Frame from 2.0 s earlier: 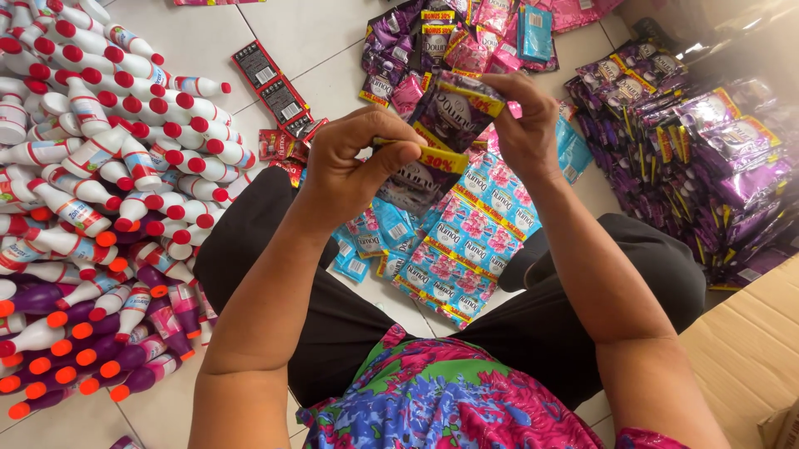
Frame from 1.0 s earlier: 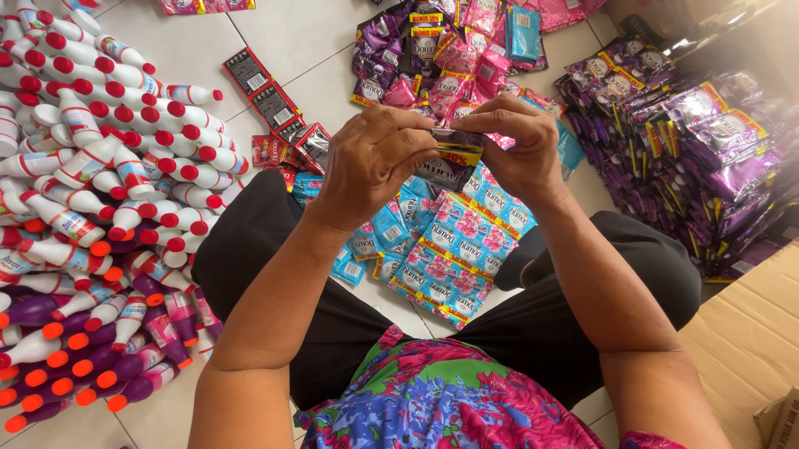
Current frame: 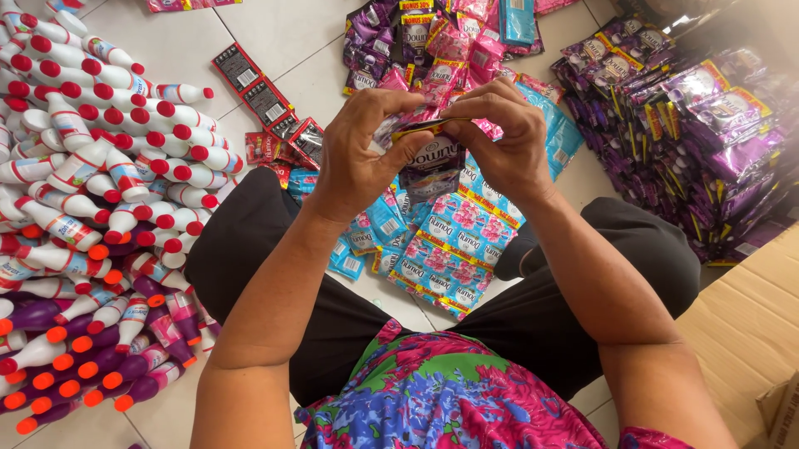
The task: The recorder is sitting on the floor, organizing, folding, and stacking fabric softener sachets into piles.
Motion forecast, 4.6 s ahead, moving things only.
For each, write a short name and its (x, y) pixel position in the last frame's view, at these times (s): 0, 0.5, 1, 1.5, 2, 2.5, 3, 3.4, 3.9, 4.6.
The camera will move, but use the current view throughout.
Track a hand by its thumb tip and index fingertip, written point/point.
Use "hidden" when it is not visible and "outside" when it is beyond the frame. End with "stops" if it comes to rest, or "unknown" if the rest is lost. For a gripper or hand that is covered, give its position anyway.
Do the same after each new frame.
purple Downy sachet strip: (431, 150) (436, 147) (407, 192) (332, 169) (321, 205) (414, 154) (437, 158) (439, 181) (404, 143) (479, 115)
left hand: (432, 134)/(420, 101) (429, 129)/(420, 120) (370, 167)/(367, 152) (197, 136)/(210, 116) (174, 164)/(193, 147) (373, 157)/(365, 151) (431, 140)/(425, 129) (438, 142)/(430, 138) (383, 98)/(379, 102) (443, 127)/(426, 63)
right hand: (446, 126)/(449, 114) (475, 132)/(452, 102) (424, 175)/(418, 149) (424, 178)/(424, 165) (451, 146)/(438, 136) (481, 106)/(463, 82) (451, 127)/(448, 116) (480, 139)/(446, 121) (414, 214)/(414, 128) (464, 132)/(467, 102)

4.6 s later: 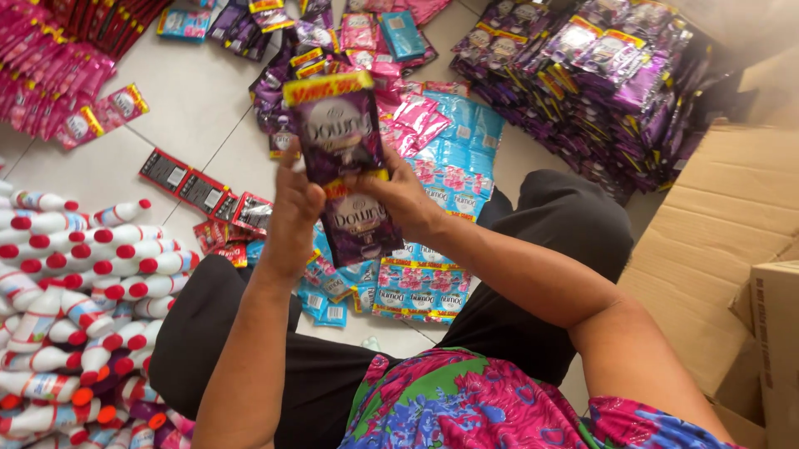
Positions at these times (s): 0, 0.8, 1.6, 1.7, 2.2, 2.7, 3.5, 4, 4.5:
purple Downy sachet strip: (346, 168) (608, 35) (701, 64) (707, 60) (642, 68) stops
purple Downy sachet strip: (275, 122) (275, 122) (275, 122) (275, 122) (275, 122) (275, 122) (253, 150) (254, 145) (308, 148)
left hand: (318, 191)/(291, 138) (600, 71)/(578, 35) (660, 117)/(682, 78) (658, 116)/(687, 80) (629, 141)/(644, 132) (325, 181)/(328, 174) (256, 166)/(238, 166) (265, 174)/(257, 159) (276, 140)/(285, 123)
right hand: (350, 181)/(347, 153) (637, 39)/(626, 15) (700, 88)/(717, 76) (704, 89)/(730, 74) (671, 113)/(676, 100) (431, 109)/(420, 104) (255, 134)/(266, 132) (248, 123)/(254, 125) (317, 94)/(312, 109)

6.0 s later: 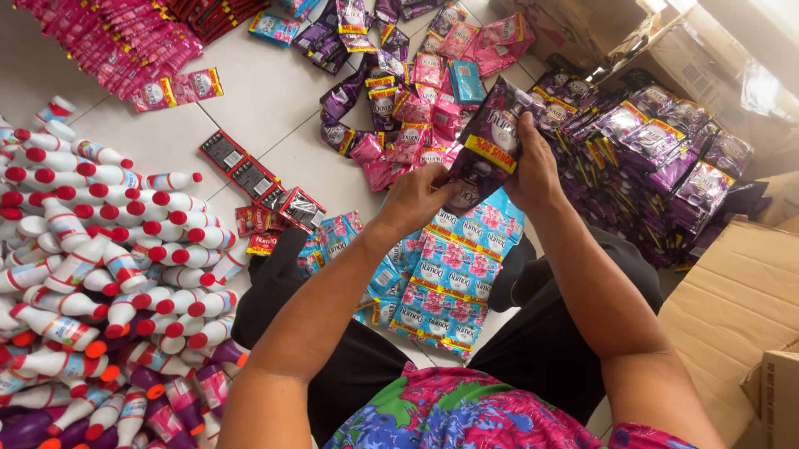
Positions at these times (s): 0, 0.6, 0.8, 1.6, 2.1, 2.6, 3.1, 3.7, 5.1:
purple Downy sachet strip: (489, 147) (503, 126) (500, 120) (598, 94) (777, 113) (706, 156) stops
long purple Downy sachet strip: (341, 102) (341, 102) (341, 102) (341, 102) (341, 102) (341, 102) (341, 102) (341, 102) (372, 172)
left hand: (461, 187)/(450, 181) (437, 175)/(436, 165) (456, 179)/(473, 188) (583, 88)/(594, 87) (742, 121)/(733, 102) (748, 146)/(770, 108) (400, 187)/(396, 178) (335, 157)/(343, 131) (400, 239)/(400, 232)
right hand: (530, 115)/(500, 118) (543, 115)/(519, 114) (520, 120)/(505, 116) (620, 150)/(609, 124) (754, 150)/(777, 130) (761, 170)/outside (605, 125)/(604, 110) (362, 142)/(352, 132) (430, 225)/(426, 224)

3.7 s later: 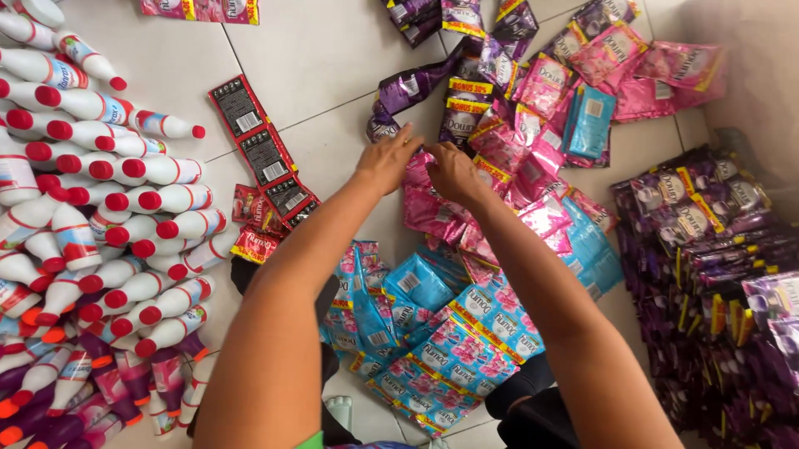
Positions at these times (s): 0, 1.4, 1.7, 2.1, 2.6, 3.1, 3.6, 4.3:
long purple Downy sachet strip: (406, 91) (430, 224) (434, 251) (436, 264) (459, 247) (469, 220) (479, 225) (488, 240)
left hand: (395, 163)/(416, 137) (430, 323)/(432, 313) (424, 356)/(426, 340) (434, 353)/(435, 339) (468, 308)/(459, 297) (467, 225)/(472, 228) (478, 233)/(473, 233) (490, 250)/(483, 240)
right hand: (432, 165)/(426, 147) (469, 326)/(465, 319) (468, 358)/(468, 351) (470, 361)/(471, 349) (494, 318)/(497, 292) (510, 270)/(505, 248) (491, 267)/(500, 253) (498, 275)/(502, 268)

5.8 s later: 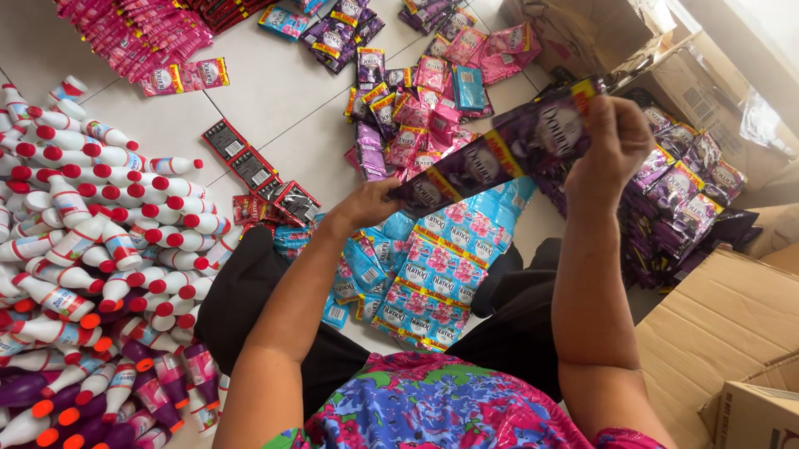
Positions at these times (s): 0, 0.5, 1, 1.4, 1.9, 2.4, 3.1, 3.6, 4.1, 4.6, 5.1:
long purple Downy sachet strip: (493, 152) (491, 152) (473, 150) (473, 147) (499, 158) (512, 155) (481, 143) (427, 177) (412, 193) (430, 172) (463, 161)
left hand: (401, 203)/(404, 186) (373, 198)/(375, 183) (378, 200)/(377, 188) (371, 202)/(369, 177) (375, 221)/(371, 206) (357, 220)/(373, 197) (384, 192)/(394, 187) (407, 185)/(408, 173) (412, 182)/(407, 174) (410, 184)/(396, 145) (390, 207)/(388, 190)
right hand: (596, 103)/(591, 108) (637, 96)/(626, 104) (598, 95)/(589, 103) (598, 91)/(588, 99) (654, 84)/(637, 94) (675, 88)/(659, 93) (583, 92)/(578, 101) (447, 157)/(447, 156) (419, 186)/(420, 178) (460, 158)/(459, 157) (534, 122)/(533, 123)

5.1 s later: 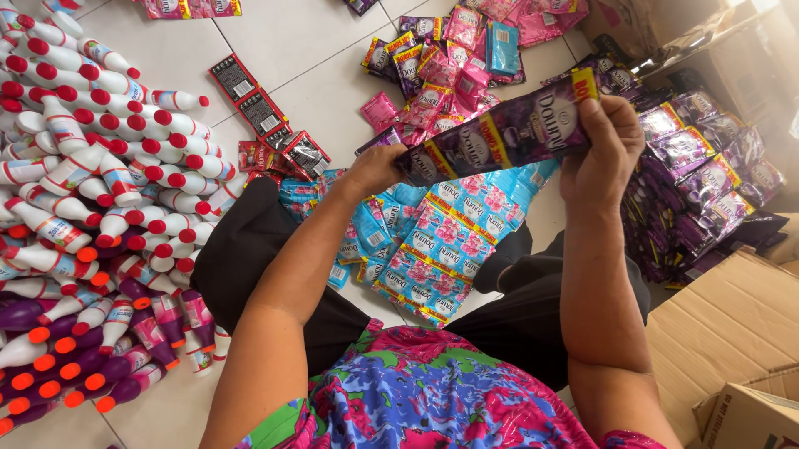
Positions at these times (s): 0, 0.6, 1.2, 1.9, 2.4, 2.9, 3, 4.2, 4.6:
long purple Downy sachet strip: (499, 137) (510, 129) (445, 172) (443, 168) (438, 173) (466, 165) (467, 162) (444, 184) (436, 170)
left hand: (411, 176)/(411, 159) (412, 164)/(412, 150) (452, 164)/(436, 146) (449, 151)/(430, 142) (447, 158)/(433, 148) (422, 183)/(420, 169) (420, 179)/(418, 167) (453, 158)/(436, 149) (428, 129)/(411, 128)
right hand: (591, 103)/(590, 105) (614, 94)/(611, 101) (482, 139)/(485, 136) (463, 153)/(470, 147) (458, 163)/(462, 154) (499, 140)/(504, 135) (504, 135)/(508, 131) (467, 163)/(463, 159) (435, 234)/(454, 118)

